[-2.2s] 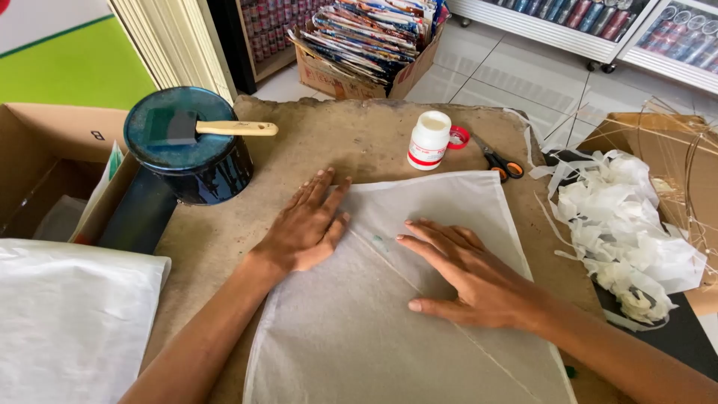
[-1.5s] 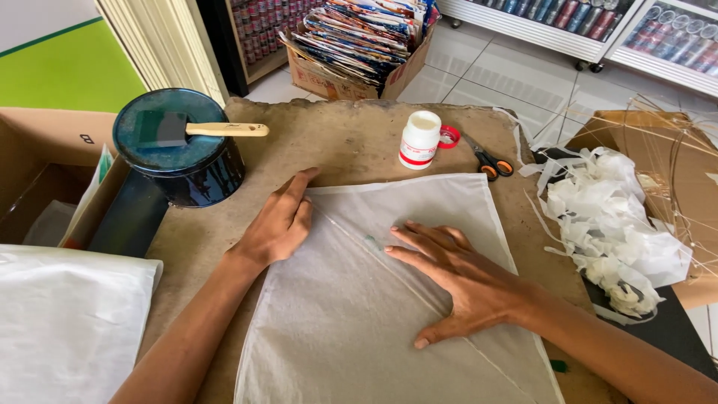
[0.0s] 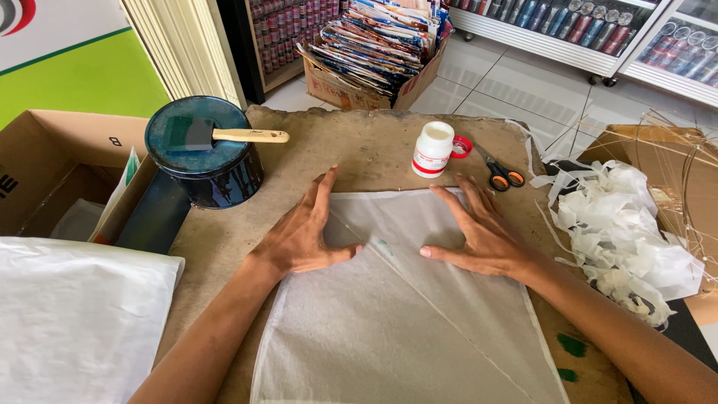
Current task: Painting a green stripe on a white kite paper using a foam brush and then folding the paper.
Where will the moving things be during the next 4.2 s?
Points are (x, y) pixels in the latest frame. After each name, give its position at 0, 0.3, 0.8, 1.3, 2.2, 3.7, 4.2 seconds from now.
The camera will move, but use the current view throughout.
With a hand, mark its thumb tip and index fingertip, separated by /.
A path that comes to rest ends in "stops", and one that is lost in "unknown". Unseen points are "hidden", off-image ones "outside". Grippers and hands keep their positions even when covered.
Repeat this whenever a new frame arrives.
white paper kite: (409, 314) (409, 314) (410, 311) (411, 307) (426, 310) (406, 301) (406, 297)
left hand: (358, 250)/(338, 167) (360, 249)/(344, 173) (354, 240)/(348, 188) (350, 232)/(343, 194) (341, 254)/(328, 202) (316, 187)/(298, 214) (315, 183)/(312, 206)
right hand: (424, 253)/(433, 187) (424, 254)/(433, 188) (434, 220)/(443, 174) (434, 224)/(440, 178) (417, 268)/(416, 206) (441, 291)/(432, 243) (446, 290)/(434, 243)

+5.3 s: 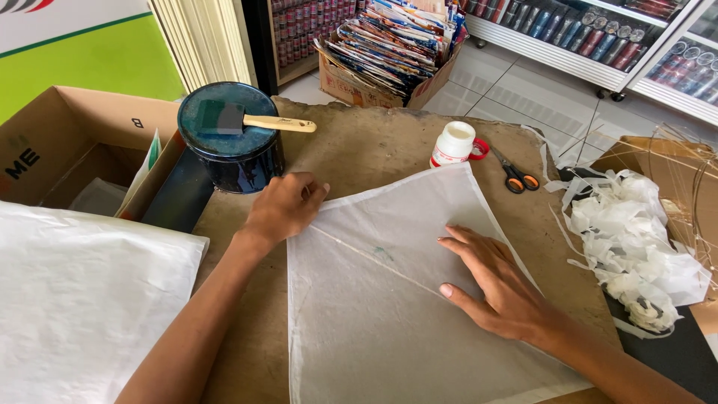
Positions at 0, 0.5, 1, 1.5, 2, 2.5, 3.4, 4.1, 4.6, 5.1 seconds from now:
white paper kite: (424, 295) (408, 308) (391, 303) (377, 276) (391, 264) (397, 267) stops
left hand: (324, 187)/(313, 207) (299, 203)/(291, 212) (270, 207)/(266, 208) (246, 189)/(242, 194) (273, 195)/(263, 196) (291, 197)/(282, 196) (323, 303)/(321, 216) (321, 296)/(319, 223) (318, 300)/(320, 230) (316, 300)/(320, 229)
right hand: (446, 287)/(438, 243) (435, 300)/(424, 254) (414, 277)/(404, 235) (443, 247)/(432, 210) (450, 259)/(445, 223) (438, 252)/(430, 218) (419, 251)/(413, 211) (353, 185)/(354, 161) (287, 112)/(303, 119) (285, 109)/(290, 106)

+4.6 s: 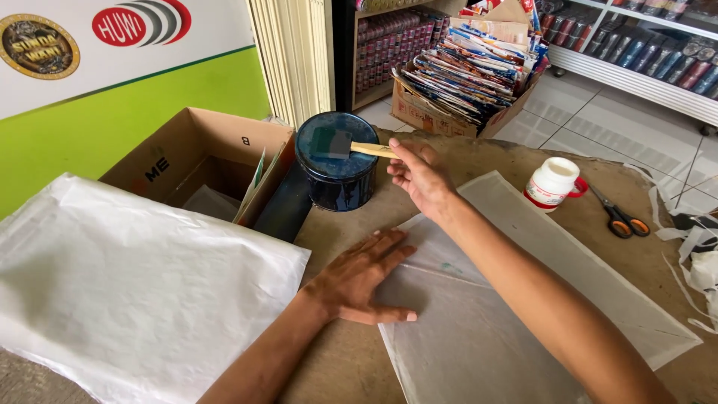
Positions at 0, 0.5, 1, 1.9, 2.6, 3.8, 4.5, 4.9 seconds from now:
foam brush with wooden handle: (362, 148) (364, 144) (395, 133) (417, 139) (462, 218) (415, 244) (411, 244) (409, 245)
left hand: (412, 321)/(412, 252) (411, 320)/(412, 251) (408, 313)/(408, 250) (400, 314)/(398, 245) (392, 300)/(383, 239) (345, 250)/(354, 249) stops
right hand: (387, 138)/(397, 145) (387, 136)/(389, 133) (434, 111)/(419, 135) (462, 116)/(445, 145) (512, 191)/(488, 206) (446, 229)/(431, 230) (435, 234)/(423, 235) (430, 234)/(418, 235)

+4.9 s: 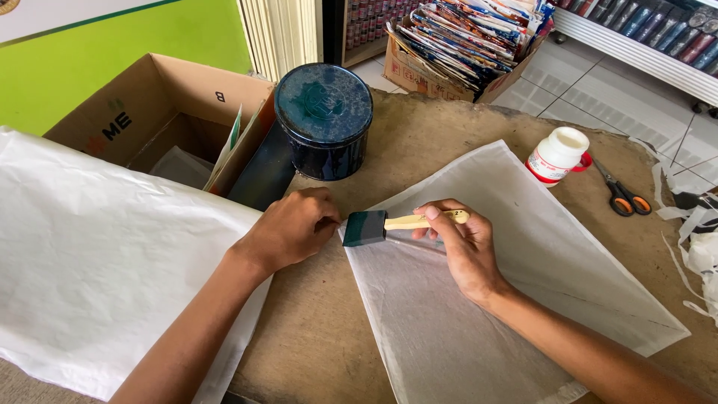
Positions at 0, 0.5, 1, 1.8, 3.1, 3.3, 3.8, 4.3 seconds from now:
foam brush with wooden handle: (405, 223) (403, 224) (398, 224) (394, 224) (394, 227) (397, 227) (407, 230) (423, 234)
left hand: (333, 225)/(342, 225) (331, 226)/(341, 226) (329, 227)/(342, 228) (322, 222)/(341, 230) (314, 217)/(334, 234) (310, 219)/(334, 235) (313, 222)/(331, 236) (323, 229)/(324, 243)
right hand: (428, 211)/(415, 211) (424, 211)/(411, 212) (418, 213)/(407, 212) (415, 216)/(405, 214) (417, 219)/(406, 221) (420, 220)/(409, 223) (430, 221)/(420, 229) (447, 224)/(435, 234)

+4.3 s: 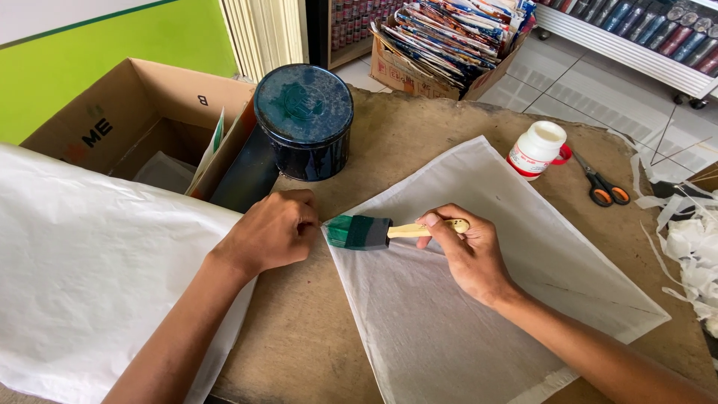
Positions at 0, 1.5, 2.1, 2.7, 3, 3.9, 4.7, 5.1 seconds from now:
foam brush with wooden handle: (406, 231) (458, 243) (511, 257) (512, 258) (515, 259) (569, 275) (587, 282) (631, 293)
left hand: (307, 229)/(308, 243) (372, 288)/(318, 242) (378, 288)/(322, 233) (465, 337)/(475, 213) (459, 336)/(467, 213) (438, 333)/(468, 212) (513, 346)/(541, 230) (507, 347)/(538, 230)
right hand: (429, 220)/(418, 230) (482, 230)/(471, 241) (536, 245)/(525, 258) (537, 250)/(526, 261) (539, 250)/(527, 261) (597, 267)/(579, 278) (610, 273)/(599, 292) (660, 284)/(642, 303)

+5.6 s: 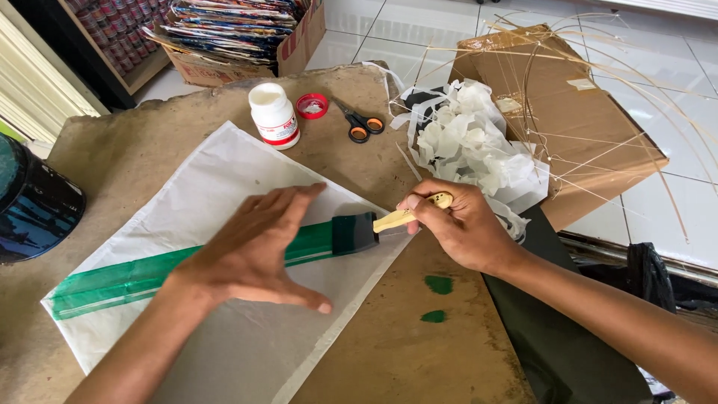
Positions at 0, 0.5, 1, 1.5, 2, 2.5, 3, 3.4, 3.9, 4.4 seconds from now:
foam brush with wooden handle: (390, 221) (399, 221) (429, 218) (449, 216) (481, 200) (349, 196) (253, 232) (209, 242) (142, 258) (126, 267)
left hand: (326, 316)/(325, 188) (351, 312)/(350, 193) (349, 312)/(350, 194) (347, 312)/(350, 194) (350, 313)/(349, 194) (280, 324)/(261, 196) (192, 353)/(161, 237) (148, 359)/(117, 240) (102, 374)/(76, 258) (92, 377)/(56, 237)
right hand: (410, 200)/(399, 216) (419, 202)/(408, 216) (450, 198)/(440, 216) (469, 195)/(459, 209) (504, 178)/(488, 192) (377, 169)/(366, 183) (274, 215)/(261, 220) (229, 225)/(213, 220) (161, 246)/(151, 245) (146, 258)/(136, 258)

